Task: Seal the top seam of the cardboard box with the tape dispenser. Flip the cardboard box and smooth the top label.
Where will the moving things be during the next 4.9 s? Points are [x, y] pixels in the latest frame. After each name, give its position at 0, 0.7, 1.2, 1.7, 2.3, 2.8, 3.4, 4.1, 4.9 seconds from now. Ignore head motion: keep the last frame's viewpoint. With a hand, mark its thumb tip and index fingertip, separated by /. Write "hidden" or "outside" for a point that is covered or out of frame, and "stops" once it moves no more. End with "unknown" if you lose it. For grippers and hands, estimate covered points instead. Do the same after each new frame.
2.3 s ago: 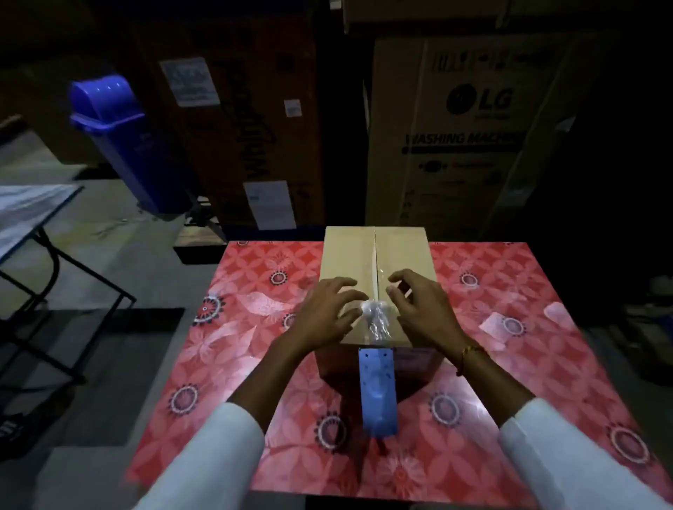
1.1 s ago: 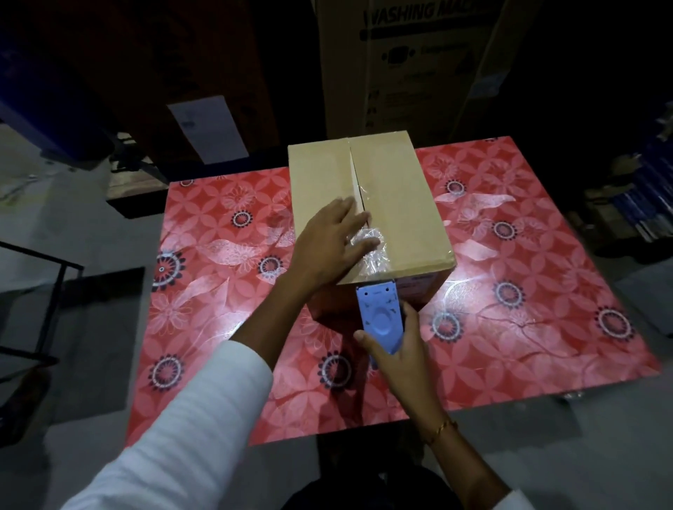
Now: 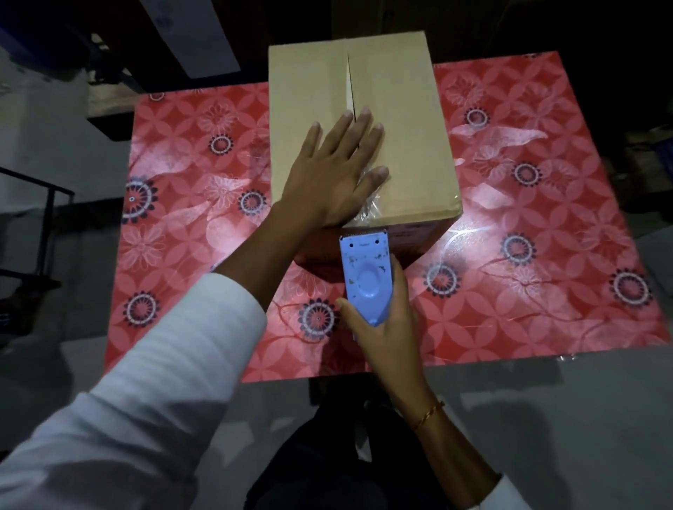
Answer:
blue tape dispenser with clear tape roll: [367, 282] [371, 308] [373, 313] [369, 306] [379, 347] [471, 305] [504, 271] [486, 280] [486, 280]
left hand: [381, 167]/[375, 123] [380, 168]/[374, 124] [382, 168]/[374, 124] [383, 170]/[374, 125] [385, 170]/[376, 123] [409, 170]/[404, 158] [474, 264]/[481, 257] [455, 239]/[456, 233] [303, 158]/[271, 130]
right hand: [342, 301]/[387, 255] [347, 328]/[381, 283] [348, 330]/[375, 297] [346, 308]/[369, 296] [381, 332]/[379, 333] [494, 285]/[476, 281] [533, 260]/[519, 259] [507, 192]/[498, 176] [427, 142]/[422, 126]

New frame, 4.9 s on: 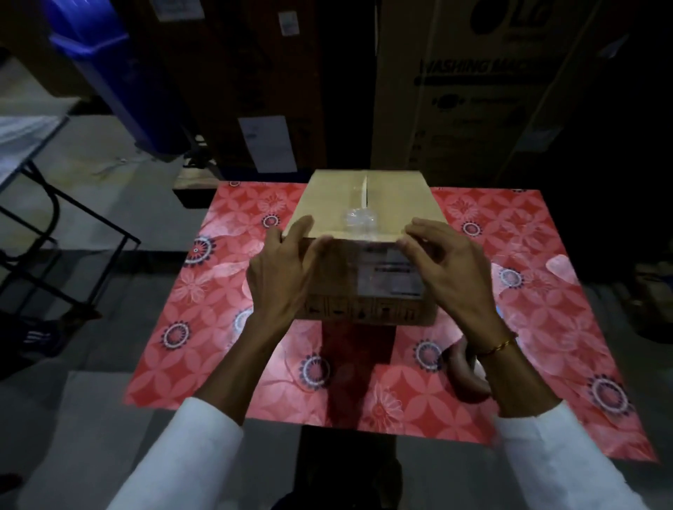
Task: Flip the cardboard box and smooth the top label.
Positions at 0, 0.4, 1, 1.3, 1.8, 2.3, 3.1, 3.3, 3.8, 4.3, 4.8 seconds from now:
small brown cardboard box: [365, 244] [374, 249] [373, 236] [374, 235] [372, 234] [372, 235] [373, 237] [373, 236] [374, 238] [375, 251] [378, 284]
left hand: [325, 237]/[308, 218] [331, 173]/[311, 187] [363, 156]/[342, 184] [371, 163]/[342, 177] [369, 203]/[345, 170] [361, 165]/[342, 178] [368, 190]/[345, 168] [368, 200]/[348, 164] [364, 191]/[350, 170] [349, 178]/[351, 180] [291, 195]/[278, 192]
right hand: [403, 238]/[404, 228] [412, 181]/[416, 179] [383, 166]/[417, 172] [391, 159]/[415, 171] [374, 188]/[405, 167] [375, 172]/[399, 170] [387, 183]/[397, 166] [376, 194]/[397, 166] [390, 177]/[394, 165] [400, 174]/[396, 176] [459, 187]/[467, 193]

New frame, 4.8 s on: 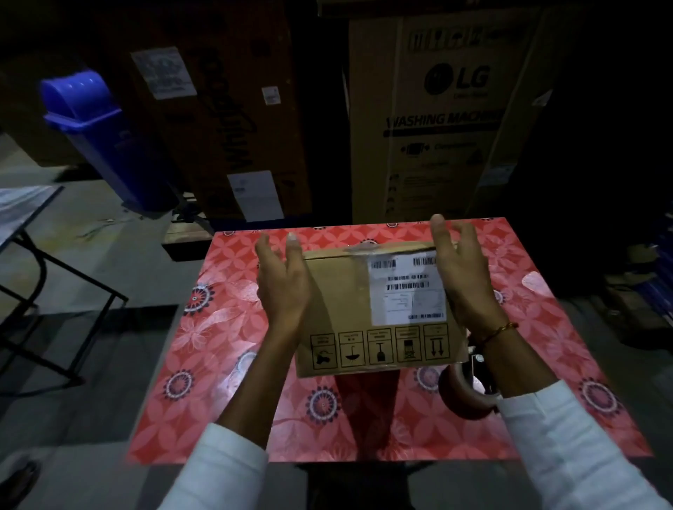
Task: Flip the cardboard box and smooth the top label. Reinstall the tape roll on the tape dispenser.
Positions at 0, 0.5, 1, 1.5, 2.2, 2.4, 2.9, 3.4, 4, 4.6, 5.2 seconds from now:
small brown cardboard box: [375, 306] [370, 291] [372, 288] [371, 280] stops
blue tape dispenser with clear tape roll: [470, 383] [470, 383] [470, 383] [470, 383] [486, 366] [496, 345] [432, 282] [358, 277] [345, 272] [366, 274] [366, 271]
left hand: [293, 235]/[279, 234] [313, 300]/[312, 275] [320, 311]/[321, 280] [380, 292]/[383, 282] [463, 300]/[467, 302] [465, 288]/[466, 284] [419, 246]/[424, 255] [356, 246]/[363, 251] [366, 243]/[368, 241] [370, 233]/[365, 229] [359, 237]/[361, 239]
right hand: [434, 217]/[441, 223] [432, 299]/[425, 275] [432, 313]/[426, 285] [458, 315]/[454, 295] [495, 363]/[499, 363] [497, 340]/[496, 341] [433, 278]/[425, 272] [373, 234]/[370, 221] [363, 228]/[360, 229] [376, 225]/[375, 230] [383, 224]/[380, 227]

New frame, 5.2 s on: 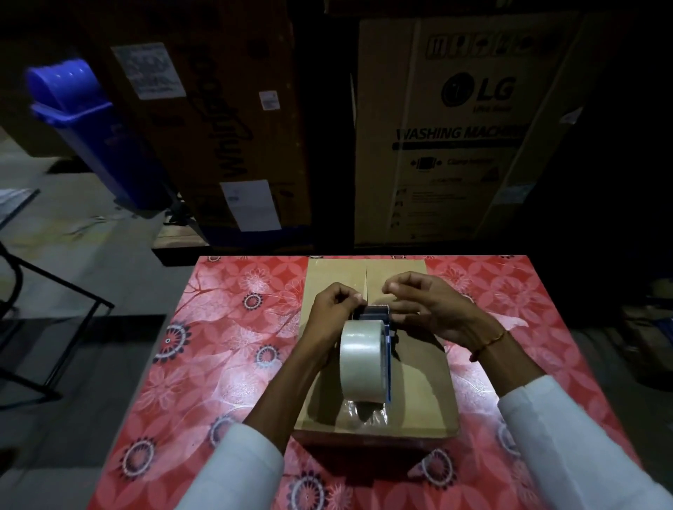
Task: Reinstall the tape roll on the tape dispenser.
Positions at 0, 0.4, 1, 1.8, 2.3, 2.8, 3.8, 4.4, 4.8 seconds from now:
blue tape dispenser with clear tape roll: [366, 353] [380, 349] [380, 353] [378, 346] stops
left hand: [359, 298]/[362, 301] [361, 285]/[364, 288] [366, 285]/[369, 289] [362, 292]/[362, 294] [360, 291]/[359, 294] stops
right hand: [389, 289]/[385, 287] [381, 290]/[379, 294] [385, 291]/[382, 289] [384, 288]/[381, 296] [384, 287]/[382, 294] [393, 295]/[384, 285] [389, 289]/[381, 290] [384, 264]/[375, 277] [365, 280]/[370, 298]

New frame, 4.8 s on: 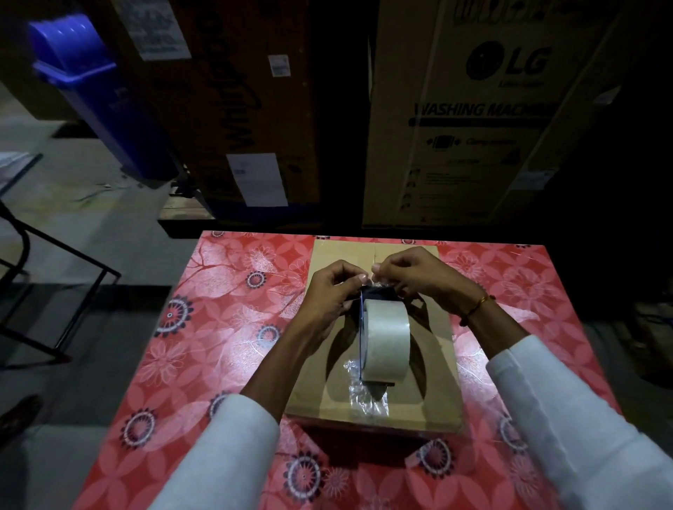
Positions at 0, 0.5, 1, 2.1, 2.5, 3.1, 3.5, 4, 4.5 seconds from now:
blue tape dispenser with clear tape roll: [384, 333] [384, 334] [384, 333] [383, 333] [383, 334] [388, 315] [374, 322] [380, 348] [444, 373]
left hand: [362, 277]/[366, 282] [363, 281]/[369, 279] [373, 274]/[372, 282] [368, 264]/[372, 271] [382, 278]/[378, 286] [368, 253]/[367, 259] [357, 259]/[358, 259] [367, 272]/[363, 270] [442, 315]/[447, 308]
right hand: [373, 265]/[378, 284] [374, 270]/[377, 283] [373, 268]/[376, 279] [387, 274]/[385, 286] [388, 272]/[382, 282] [397, 281]/[370, 289] [393, 295]/[366, 298] [402, 316]/[375, 312] [470, 342]/[447, 331]

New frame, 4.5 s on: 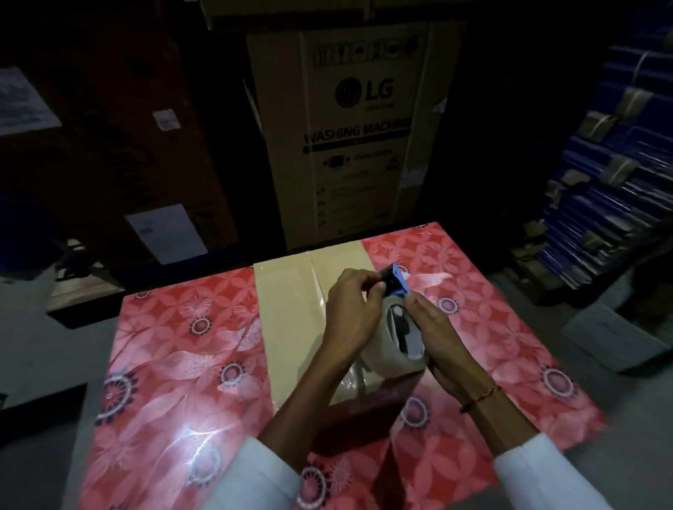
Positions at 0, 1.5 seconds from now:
blue tape dispenser with clear tape roll: [395, 326] [472, 359]
left hand: [379, 281]/[381, 276] [456, 337]/[451, 322]
right hand: [405, 294]/[387, 294] [476, 333]/[469, 327]

